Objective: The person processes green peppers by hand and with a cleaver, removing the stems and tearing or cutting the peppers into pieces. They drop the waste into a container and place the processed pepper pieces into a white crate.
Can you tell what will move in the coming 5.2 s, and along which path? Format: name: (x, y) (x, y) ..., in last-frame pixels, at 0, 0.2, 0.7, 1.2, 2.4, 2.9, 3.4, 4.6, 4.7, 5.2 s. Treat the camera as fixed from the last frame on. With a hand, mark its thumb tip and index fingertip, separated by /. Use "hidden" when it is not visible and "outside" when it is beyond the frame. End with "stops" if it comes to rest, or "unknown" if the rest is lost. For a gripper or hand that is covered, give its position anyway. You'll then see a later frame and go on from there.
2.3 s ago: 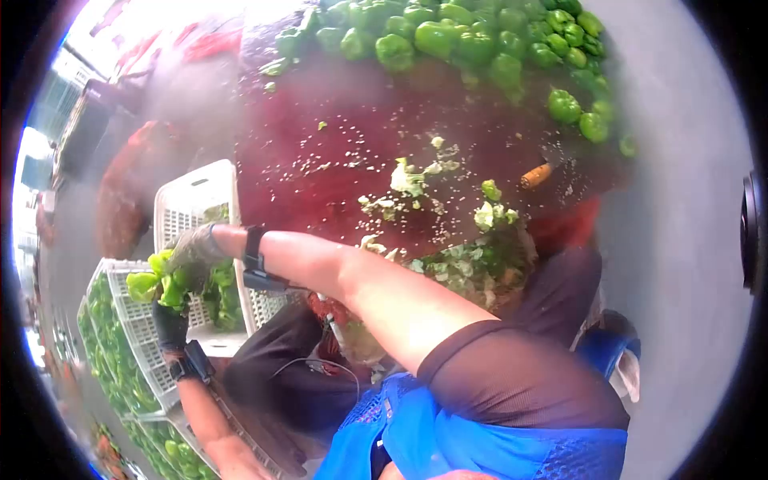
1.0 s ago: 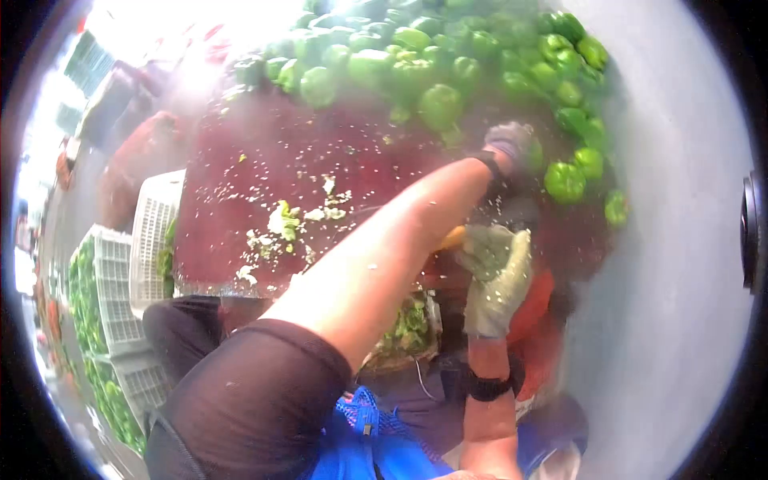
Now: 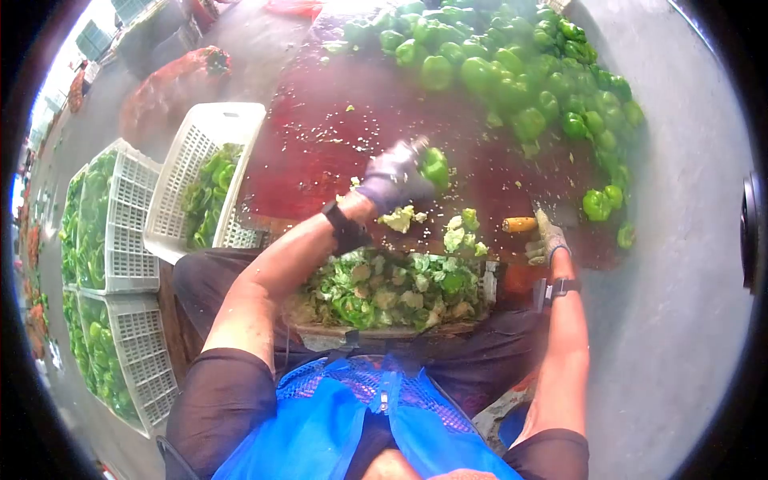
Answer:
cleaver with orange handle: (540, 221) (541, 222) (541, 213) (522, 198) (458, 171) (506, 178) (494, 158) (476, 172) (485, 175) (501, 178)
green pepper: (433, 169) (364, 118) (384, 137) (379, 142) (427, 159) (509, 180) stops
green pepper: hidden hidden hidden hidden hidden (447, 48) (389, 89) (403, 110) (415, 103) (387, 159)
left hand: (438, 187)/(420, 144) (378, 133)/(350, 107) (395, 148)/(361, 110) (370, 151)/(359, 131) (424, 141)/(414, 143) (457, 80)/(441, 72) (400, 120)/(388, 98) (433, 160)/(430, 144) (439, 156)/(439, 143) (419, 65)/(413, 51)
right hand: (540, 208)/(534, 234) (535, 207)/(534, 233) (525, 214)/(518, 237) (505, 211)/(502, 213) (450, 174)/(452, 181) (498, 176)/(493, 179) (481, 174)/(473, 175) (474, 168)/(469, 174) (485, 172)/(481, 178) (494, 180)/(489, 188)

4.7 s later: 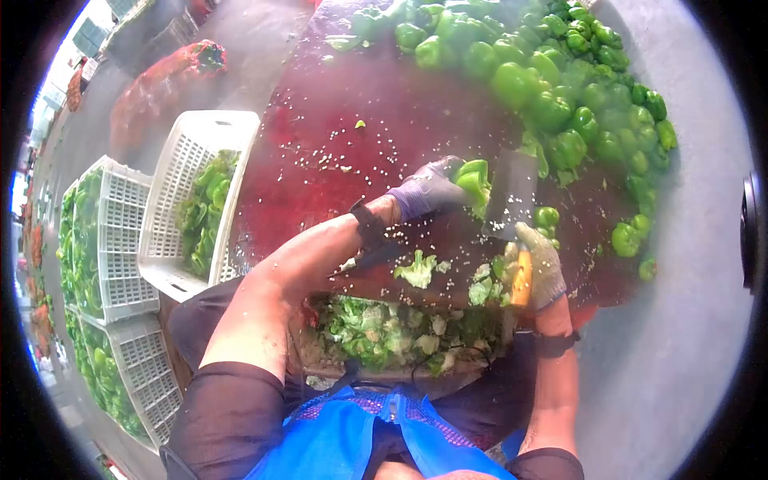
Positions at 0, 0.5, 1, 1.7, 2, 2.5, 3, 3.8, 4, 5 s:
cleaver with orange handle: (516, 206) (536, 202) (538, 213) (489, 214) (418, 196) (396, 180) (457, 182) (492, 190) (494, 203) (374, 141)
green pepper: (473, 186) (519, 211) stops
green pepper: hidden hidden (435, 74) (381, 183) (378, 190) (370, 182) (415, 179) (511, 194) stops
green pepper: hidden hidden hidden hidden hidden hidden hidden hidden (403, 108) (292, 163)
left hand: (470, 196)/(470, 174) (447, 71)/(438, 52) (448, 88)/(427, 66) (396, 199)/(381, 165) (385, 209)/(360, 169) (385, 204)/(359, 173) (418, 186)/(418, 179) (429, 54)/(426, 48) (404, 119)/(405, 108) (354, 116)/(351, 120)
right hand: (526, 225)/(520, 232) (532, 230)/(526, 239) (534, 232)/(524, 241) (487, 253)/(478, 247) (417, 241)/(429, 220) (394, 204)/(395, 211) (461, 211)/(462, 221) (492, 226)/(483, 233) (491, 227)/(487, 239) (374, 158)/(376, 171)

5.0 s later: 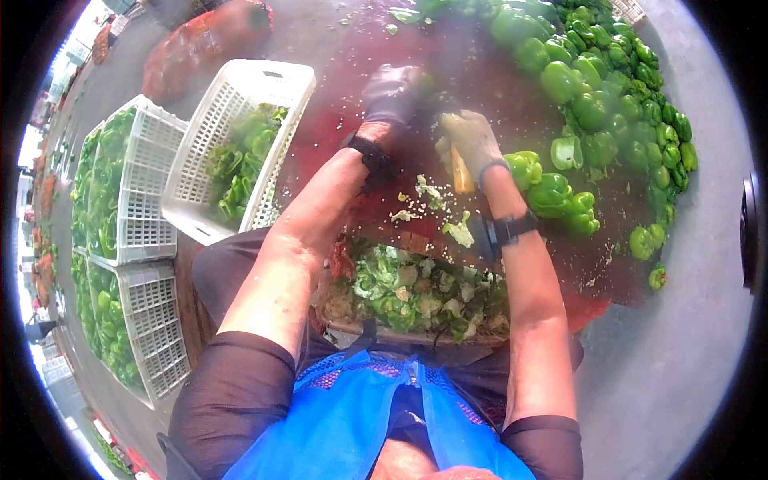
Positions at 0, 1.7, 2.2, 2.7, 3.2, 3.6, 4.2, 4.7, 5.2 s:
cleaver with orange handle: (446, 102) (523, 162) (543, 158) (459, 79) (432, 82) (501, 138) (535, 163) (534, 162) (530, 172)
green pepper: (420, 86) (451, 169) stops
green pepper: hidden (454, 61) (432, 94) (425, 93) (421, 90) (475, 113) (501, 155) stops
green pepper: hidden hidden hidden hidden hidden hidden hidden (490, 39) (421, 60)
left hand: (428, 78)/(421, 83) (434, 57)/(450, 55) (447, 111)/(414, 92) (434, 119)/(412, 91) (430, 111)/(410, 73) (481, 131)/(475, 99) (520, 25)/(525, 14) (491, 53)/(486, 31) (432, 53)/(414, 29)
right hand: (445, 117)/(443, 129) (524, 179)/(518, 187) (528, 182)/(522, 184) (457, 124)/(460, 121) (428, 105)/(432, 114) (499, 153)/(497, 162) (534, 189)/(525, 195) stops

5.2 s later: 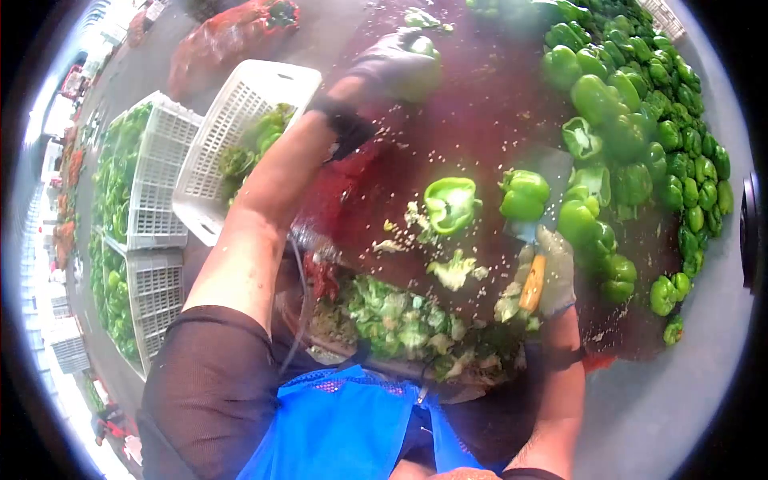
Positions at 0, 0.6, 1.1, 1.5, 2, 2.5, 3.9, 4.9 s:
cleaver with orange handle: (542, 210) (570, 169) (383, 81) (362, 83) (389, 82) (468, 127) (514, 166) (411, 123)
green pepper: (415, 70) (393, 84) (362, 96) (376, 91) (404, 77) (436, 81) (474, 92) (474, 92)
green pepper: hidden hidden hidden hidden hidden outside (458, 9) (375, 119)
left hand: (434, 60)/(418, 32) (397, 102)/(376, 76) (365, 123)/(344, 91) (373, 117)/(369, 80) (391, 95)/(390, 54) (400, 102)/(408, 95) (444, 23)/(444, 14) (390, 139)/(380, 128)
right hand: (543, 228)/(533, 233) (551, 202)/(536, 205) (389, 118)/(405, 126) (385, 141)/(393, 138) (390, 120)/(394, 133) (469, 142)/(460, 153) (510, 193)/(498, 199) (410, 175)/(415, 182)

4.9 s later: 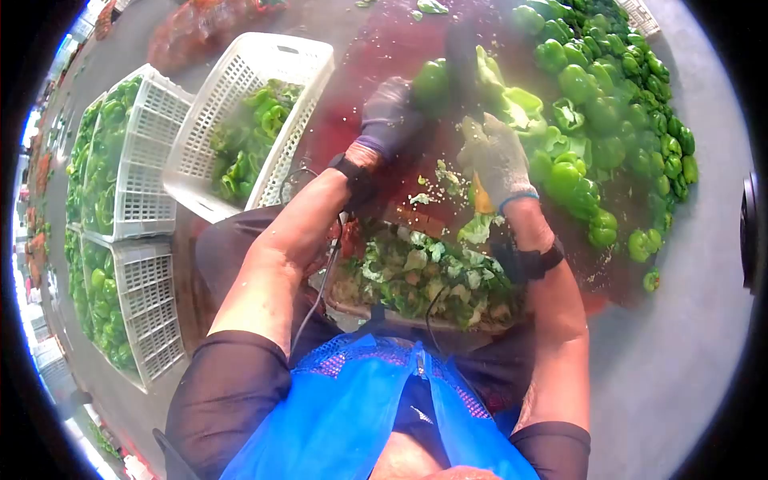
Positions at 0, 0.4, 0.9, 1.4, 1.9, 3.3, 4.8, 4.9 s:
cleaver with orange handle: (464, 90) (442, 110) (546, 158) (602, 180) (635, 202) (446, 130) (636, 226) (638, 224)
green pepper: (432, 84) (420, 86) (496, 116) (528, 145) stops
green pepper: hidden hidden hidden hidden hidden (424, 120) (497, 115) (497, 115)
green pepper: hidden hidden hidden hidden hidden hidden (605, 95) (606, 76)
left hand: (430, 103)/(417, 95) (422, 108)/(412, 93) (485, 130)/(487, 109) (554, 58)/(556, 45) (567, 79)/(562, 71) (438, 136)/(413, 98) (605, 105)/(596, 82) (600, 87)/(592, 72)
right hand: (463, 130)/(463, 137) (449, 135)/(449, 139) (547, 183)/(537, 188) (591, 207)/(584, 204) (625, 220)/(617, 225) (440, 140)/(438, 153) (619, 239)/(614, 236) (621, 238)/(616, 234)

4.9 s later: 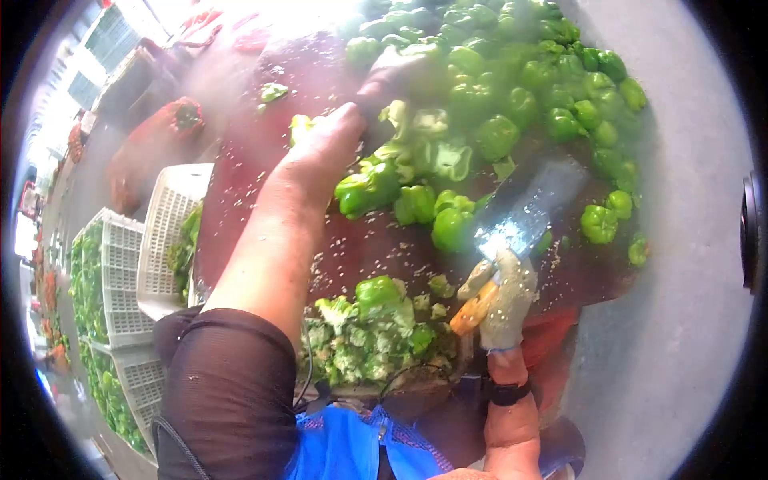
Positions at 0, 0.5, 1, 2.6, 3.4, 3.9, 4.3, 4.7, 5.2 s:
cleaver with orange handle: (526, 216) (428, 215) (233, 233) (461, 220) (559, 230) (454, 223) (228, 238) (221, 232) (236, 243)
green pepper: (420, 58) (199, 182) (212, 236) (290, 163) (280, 163) stops
green pepper: hidden hidden hidden hidden (475, 66) (238, 238) (243, 232) (240, 229) (237, 220)
left hand: (430, 74)/(422, 63) (211, 196)/(199, 166) (233, 256)/(206, 223) (281, 136)/(281, 118) (487, 94)/(469, 78) (230, 232)/(230, 213) (218, 225)/(229, 222) (227, 229)/(225, 220) (234, 223)/(231, 212)
right hand: (502, 249)/(492, 248) (413, 265)/(410, 258) (246, 265)/(249, 266) (454, 253)/(446, 255) (536, 260)/(526, 266) (430, 276)/(424, 272) (243, 275)/(248, 276) (232, 256)/(243, 263) (238, 253)/(247, 264)

